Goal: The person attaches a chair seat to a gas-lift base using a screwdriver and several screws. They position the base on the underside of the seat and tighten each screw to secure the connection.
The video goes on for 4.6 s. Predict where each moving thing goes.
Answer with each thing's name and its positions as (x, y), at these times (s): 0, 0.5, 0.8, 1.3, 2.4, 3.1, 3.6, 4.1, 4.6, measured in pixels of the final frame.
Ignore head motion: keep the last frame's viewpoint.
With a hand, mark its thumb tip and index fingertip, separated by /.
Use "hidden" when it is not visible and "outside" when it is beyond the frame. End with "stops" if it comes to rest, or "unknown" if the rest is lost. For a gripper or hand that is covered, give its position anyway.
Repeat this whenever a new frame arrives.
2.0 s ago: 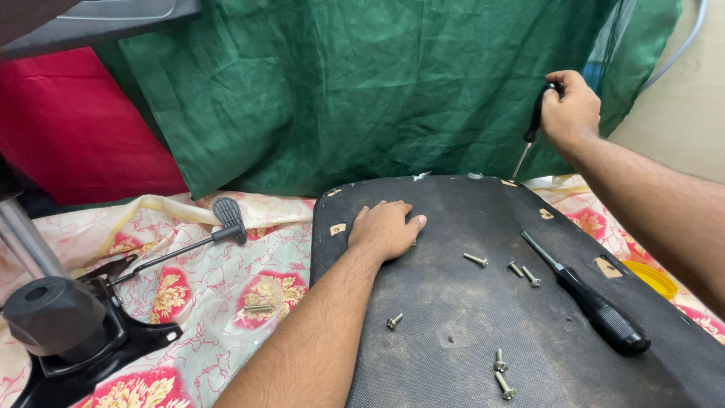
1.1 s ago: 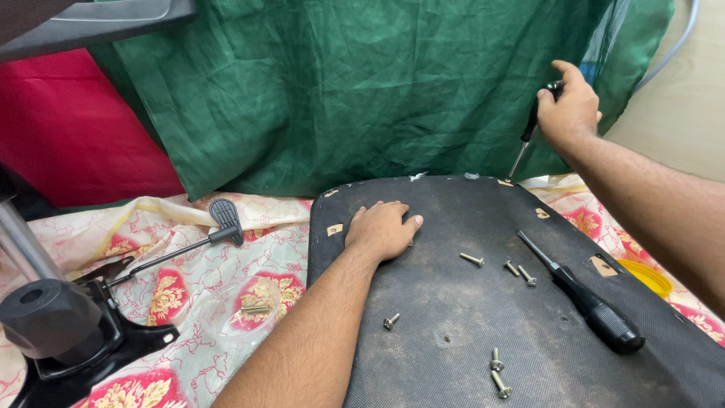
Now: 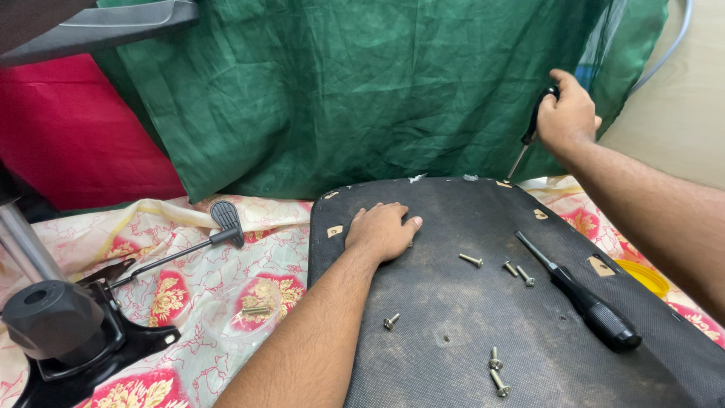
right hand: (548, 93)/(553, 70) (543, 94)/(551, 71) (527, 101)/(536, 93) (526, 97)/(536, 87) (531, 100)/(543, 85) (538, 102)/(546, 91) (538, 104)/(546, 83) (541, 96)/(545, 70) (546, 99)/(553, 68)

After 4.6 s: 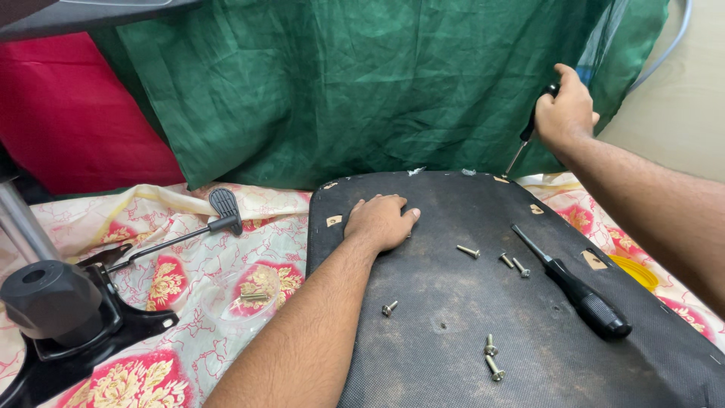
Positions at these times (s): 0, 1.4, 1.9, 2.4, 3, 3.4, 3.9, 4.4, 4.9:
right hand: (549, 93)/(557, 62) (536, 94)/(542, 74) (530, 97)/(537, 78) (527, 100)/(536, 83) (536, 93)/(552, 60) (529, 95)/(535, 82) (529, 94)/(537, 74) (526, 99)/(533, 81) (531, 100)/(537, 85)

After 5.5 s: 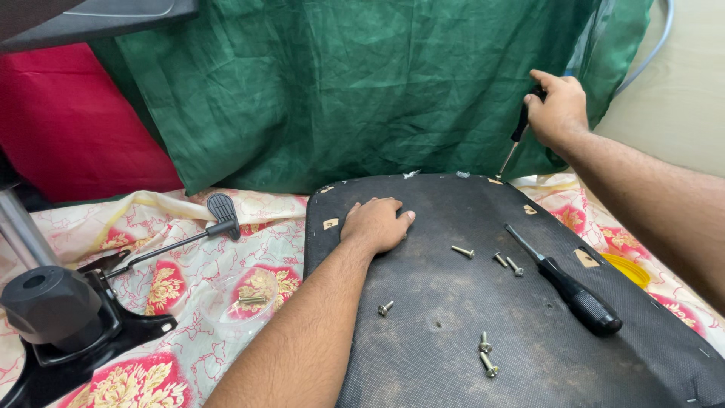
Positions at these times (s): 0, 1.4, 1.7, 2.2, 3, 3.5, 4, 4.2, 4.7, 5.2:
black-handled screwdriver: (522, 125) (524, 129) (504, 140) (459, 192) (450, 213) stops
right hand: (529, 98)/(533, 72) (527, 107)/(534, 92) (523, 121)/(527, 112) (483, 199)/(478, 181) (492, 177)/(501, 179) (492, 177)/(505, 180) (493, 175)/(509, 178) (498, 174)/(498, 176) stops

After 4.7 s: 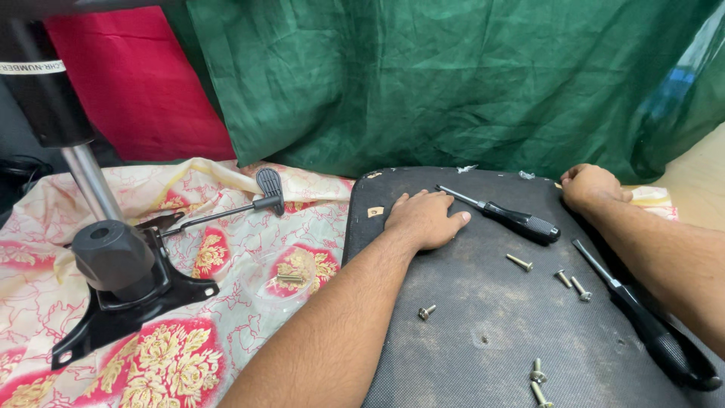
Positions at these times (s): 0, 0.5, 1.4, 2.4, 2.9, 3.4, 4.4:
single metal screw: (564, 180) (563, 180) (562, 181) (563, 179) (564, 180) (565, 179) (520, 189)
left hand: (466, 217)/(449, 197) (465, 216)/(449, 199) (464, 217)/(449, 199) (465, 216)/(450, 199) (465, 216)/(450, 198) (466, 216)/(450, 199) (463, 190)/(456, 197)
right hand: (562, 180)/(565, 181) (563, 180)/(565, 182) (560, 179)/(585, 187) (562, 187)/(566, 180) (566, 183)/(565, 184) (571, 185)/(568, 187) (515, 196)/(517, 188)

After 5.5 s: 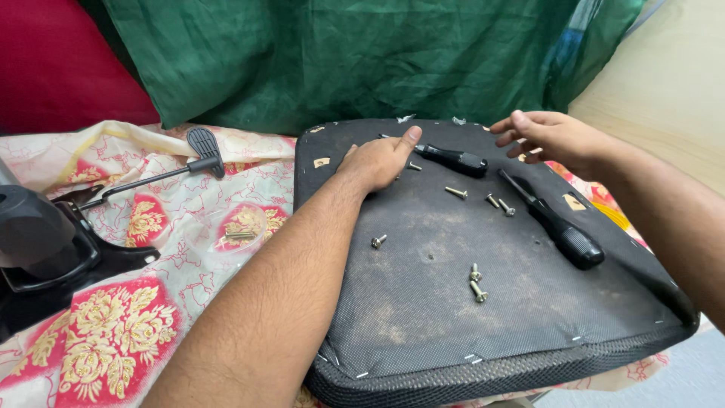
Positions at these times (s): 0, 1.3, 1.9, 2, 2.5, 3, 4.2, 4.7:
handful of metal screws: (479, 227) (479, 227) (472, 202) (463, 195) (411, 173) (412, 183) (403, 176) (394, 172)
left hand: (415, 129)/(405, 143) (465, 322)/(422, 215) (432, 207)/(408, 158) (423, 192)/(395, 147) (400, 186)/(404, 175) (406, 198)/(393, 181) (382, 178)/(383, 166) (377, 171)/(376, 165)
right hand: (517, 113)/(496, 132) (501, 275)/(501, 195) (431, 211)/(451, 172) (427, 202)/(448, 165) (406, 184)/(404, 164) (417, 198)/(431, 190) (402, 184)/(416, 180) (387, 178)/(398, 179)

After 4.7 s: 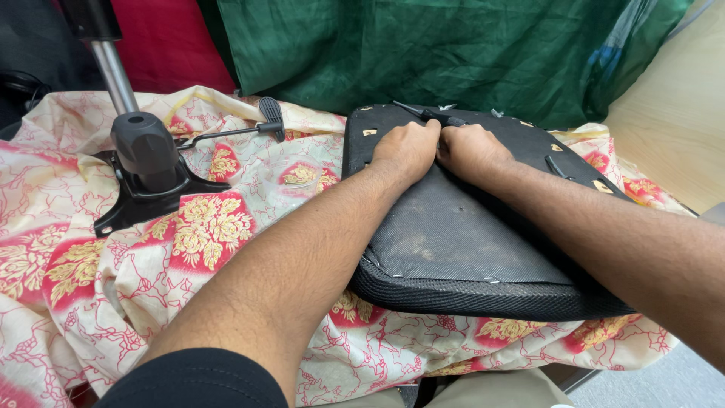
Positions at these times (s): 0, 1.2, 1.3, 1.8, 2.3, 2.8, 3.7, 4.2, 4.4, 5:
black-handled screwdriver: (435, 117) (435, 117) (435, 117) (435, 117) (435, 117) (435, 117) (435, 117) (479, 227) (459, 210) (408, 156)
black-handled screwdriver: (558, 171) (558, 171) (558, 171) (558, 171) (558, 171) (558, 171) (558, 171) (588, 187) (569, 171) (567, 163)
handful of metal screws: (439, 148) hidden hidden hidden (291, 127) (294, 186) stops
left hand: (426, 141)/(426, 137) (299, 119)/(296, 113) (323, 109)/(320, 108) (370, 109)/(366, 110) (259, 93)/(259, 98) (248, 101)/(253, 106) (465, 193)/(439, 140) (500, 230)/(474, 203) (451, 188)/(447, 181) (439, 168)/(441, 167)
right hand: (435, 148)/(444, 152) (372, 149)/(383, 147) (375, 155)/(384, 149) (383, 162)/(396, 158) (285, 138)/(290, 133) (287, 114)/(293, 109) (495, 191)/(490, 165) (578, 197)/(568, 180) (561, 180)/(561, 161) (562, 178)/(555, 167)

